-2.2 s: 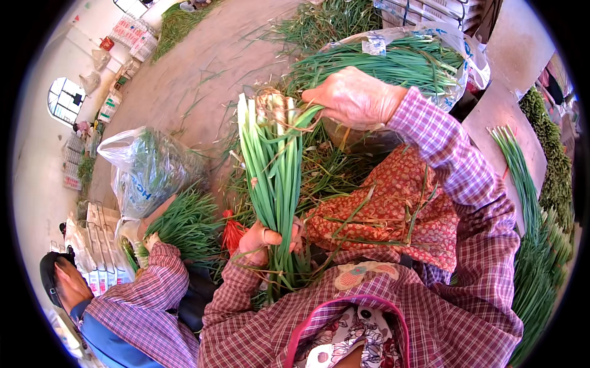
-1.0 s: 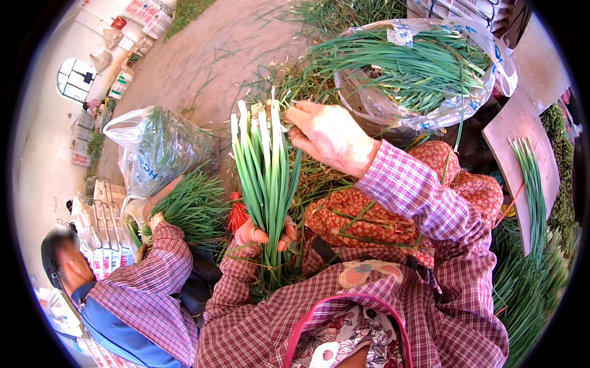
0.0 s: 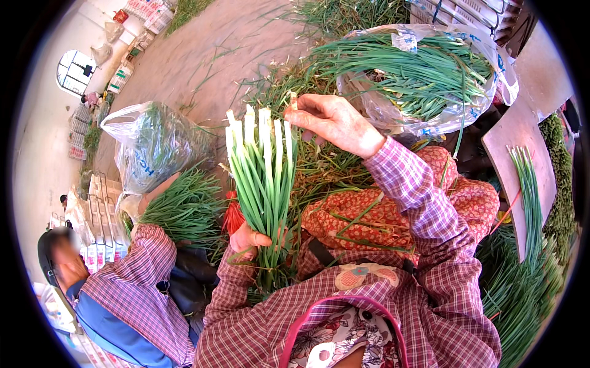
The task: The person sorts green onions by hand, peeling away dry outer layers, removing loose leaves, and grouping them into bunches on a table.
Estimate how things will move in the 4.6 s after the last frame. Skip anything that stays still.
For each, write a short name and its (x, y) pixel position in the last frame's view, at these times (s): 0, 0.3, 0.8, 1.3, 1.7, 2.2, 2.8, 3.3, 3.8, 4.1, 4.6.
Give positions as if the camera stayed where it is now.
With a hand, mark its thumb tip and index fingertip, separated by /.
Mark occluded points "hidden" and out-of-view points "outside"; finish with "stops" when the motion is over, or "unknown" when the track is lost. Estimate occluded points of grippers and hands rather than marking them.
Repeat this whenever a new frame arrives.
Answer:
bunch of green onions: (263, 179) (262, 179) (255, 181) (251, 187) (258, 186) (250, 193) (257, 180) (250, 174) (247, 172) (249, 171) (243, 170)
bunch of peeled green onions: hidden hidden hidden hidden hidden hidden hidden (370, 132) (357, 115) (346, 141) (362, 103)
left hand: (269, 244)/(277, 229) (263, 244)/(283, 225) (255, 243)/(272, 237) (252, 249)/(274, 243) (254, 251)/(276, 242) (252, 255)/(271, 246) (266, 239)/(286, 221) (268, 228)/(281, 204) (267, 226)/(276, 198) (268, 218)/(273, 196) (262, 221)/(270, 198)
right hand: (291, 116)/(293, 119) (294, 121)/(285, 122) (297, 126)/(295, 111) (346, 83)/(343, 71) (308, 150)/(300, 135) (361, 40)/(359, 38) (279, 136)/(278, 123) (340, 43)/(349, 45) (396, 22)/(382, 29) (311, 78)/(323, 89) (412, 16)/(396, 22)

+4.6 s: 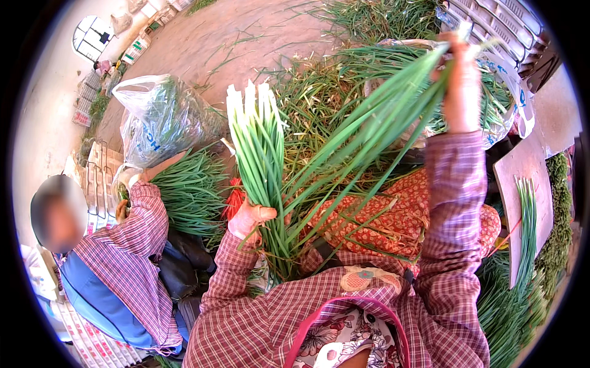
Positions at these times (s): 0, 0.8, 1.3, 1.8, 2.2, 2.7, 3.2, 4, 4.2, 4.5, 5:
bunch of green onions: (259, 156) (265, 158) (263, 156) (265, 159) (270, 160) (272, 162) (258, 165) (243, 157) (220, 155) (214, 125) (247, 132)
bunch of peeled green onions: (392, 110) (369, 134) (362, 158) (407, 128) (383, 126) (381, 124) (412, 118) (380, 117) (424, 103) (345, 147) (373, 140)
left hand: (272, 212)/(282, 190) (265, 220)/(285, 199) (270, 220)/(288, 184) (271, 221)/(277, 202) (276, 220)/(279, 198) (278, 220)/(280, 197) (267, 224)/(274, 218) (258, 206)/(269, 192) (240, 196)/(250, 191) (237, 175)/(249, 137) (260, 184)/(275, 148)
right hand: (455, 38)/(438, 40) (321, 102)/(321, 95) (300, 138)/(306, 131) (368, 68)/(379, 64) (312, 141)/(306, 123) (314, 145)/(315, 127) (385, 52)/(396, 44) (379, 52)/(379, 60) (455, 22)/(449, 23) (309, 102)/(310, 87) (338, 104)/(340, 86)

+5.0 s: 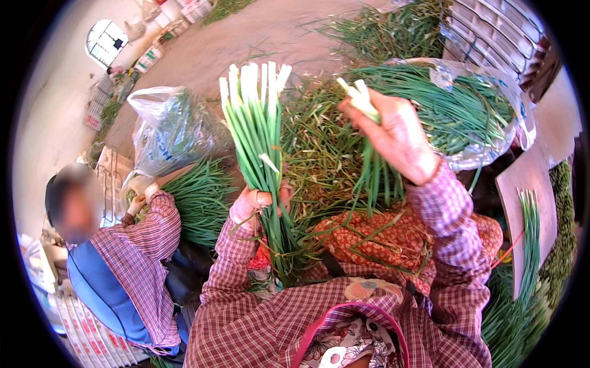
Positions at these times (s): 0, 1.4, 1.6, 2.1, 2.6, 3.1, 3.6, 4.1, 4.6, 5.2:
bunch of green onions: (257, 147) (277, 152) (279, 150) (264, 150) (243, 165) (254, 158) (253, 160) (263, 161) (278, 156) (264, 161)
bunch of peeled green onions: (376, 156) (377, 162) (365, 165) (364, 169) (411, 143) (362, 163) (380, 150) (393, 114) (341, 169) (405, 127)
left hand: (269, 197)/(284, 164) (278, 217)/(305, 179) (280, 215)/(306, 183) (282, 194)/(287, 182) (264, 206)/(268, 187) (274, 202)/(278, 181) (274, 205)/(276, 186) (280, 201)/(281, 178) (289, 201)/(290, 176) (279, 202)/(272, 175)
right hand: (343, 122)/(345, 105) (326, 100)/(330, 99) (311, 117)/(315, 106) (311, 128)/(315, 122) (375, 68)/(385, 57) (314, 105)/(318, 102) (347, 90)/(357, 82) (431, 37)/(417, 33) (288, 120)/(288, 106) (372, 58)/(378, 47)

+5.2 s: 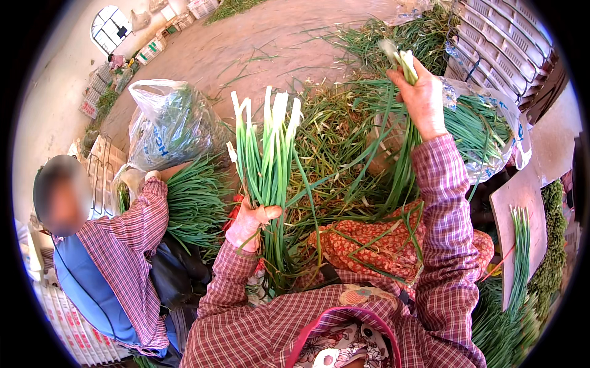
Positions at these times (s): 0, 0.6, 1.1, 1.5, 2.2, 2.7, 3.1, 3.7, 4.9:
bunch of green onions: (267, 166) (289, 161) (266, 155) (242, 161) (263, 159) (245, 170) (264, 168) (263, 172) (263, 138)
bunch of peeled green onions: (409, 143) (351, 173) (387, 141) (411, 127) (340, 171) (415, 116) (342, 181) (366, 159) (347, 171)
left hand: (280, 208)/(273, 180) (302, 201)/(299, 179) (266, 174)/(273, 158) (242, 190)/(258, 175) (263, 194)/(286, 182) (242, 209)/(266, 188) (266, 209)/(280, 191) (278, 203)/(278, 185) (286, 157)/(287, 148)
right hand: (385, 73)/(391, 62) (313, 116)/(317, 108) (421, 81)/(413, 75) (491, 77)/(480, 68) (306, 116)/(312, 115) (439, 66)/(438, 59) (291, 150)/(297, 140) (342, 109)/(348, 101) (334, 132)/(334, 125)

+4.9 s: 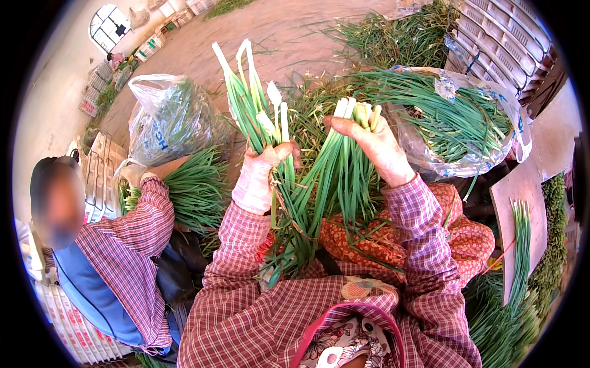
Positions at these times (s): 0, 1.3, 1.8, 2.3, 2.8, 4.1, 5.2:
bunch of green onions: (264, 129) (282, 117) (273, 115) (268, 105) (267, 86) (323, 129) (303, 77)
bunch of peeled green onions: (348, 161) (353, 174) (368, 155) (366, 143) (368, 154) (382, 140) (394, 140)
left hand: (286, 147)/(288, 138) (311, 143)/(307, 129) (295, 135)/(296, 128) (293, 128)/(294, 119) (300, 109)/(299, 101) (325, 148)/(327, 145) (327, 105)/(324, 98)
right hand: (334, 122)/(334, 115) (325, 129)/(331, 120) (367, 101)/(366, 94) (346, 103)/(349, 86) (357, 110)/(358, 102) (352, 76)/(353, 74) (369, 80)/(370, 78)

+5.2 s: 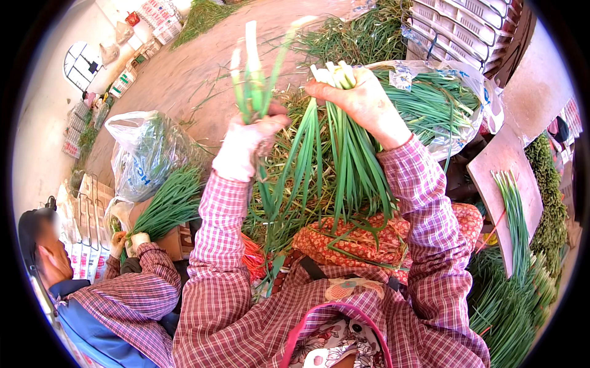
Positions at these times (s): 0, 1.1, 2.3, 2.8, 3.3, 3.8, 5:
bunch of green onions: (254, 99) (248, 109) (281, 110) (258, 122) (293, 126) hidden hidden
bunch of peeled green onions: (348, 143) (348, 162) (329, 182) (359, 153) (355, 129) (363, 133) (329, 173)
left hand: (280, 122)/(278, 115) (277, 136)/(276, 132) (294, 143)/(293, 130) (275, 155)/(272, 147) (280, 164)/(282, 154) (264, 123)/(264, 109) (252, 103)/(252, 94)
right hand: (313, 90)/(316, 87) (317, 133)/(317, 121) (295, 154)/(305, 120) (333, 115)/(330, 107) (339, 68)/(337, 64) (349, 76)/(345, 71) (300, 130)/(309, 118)

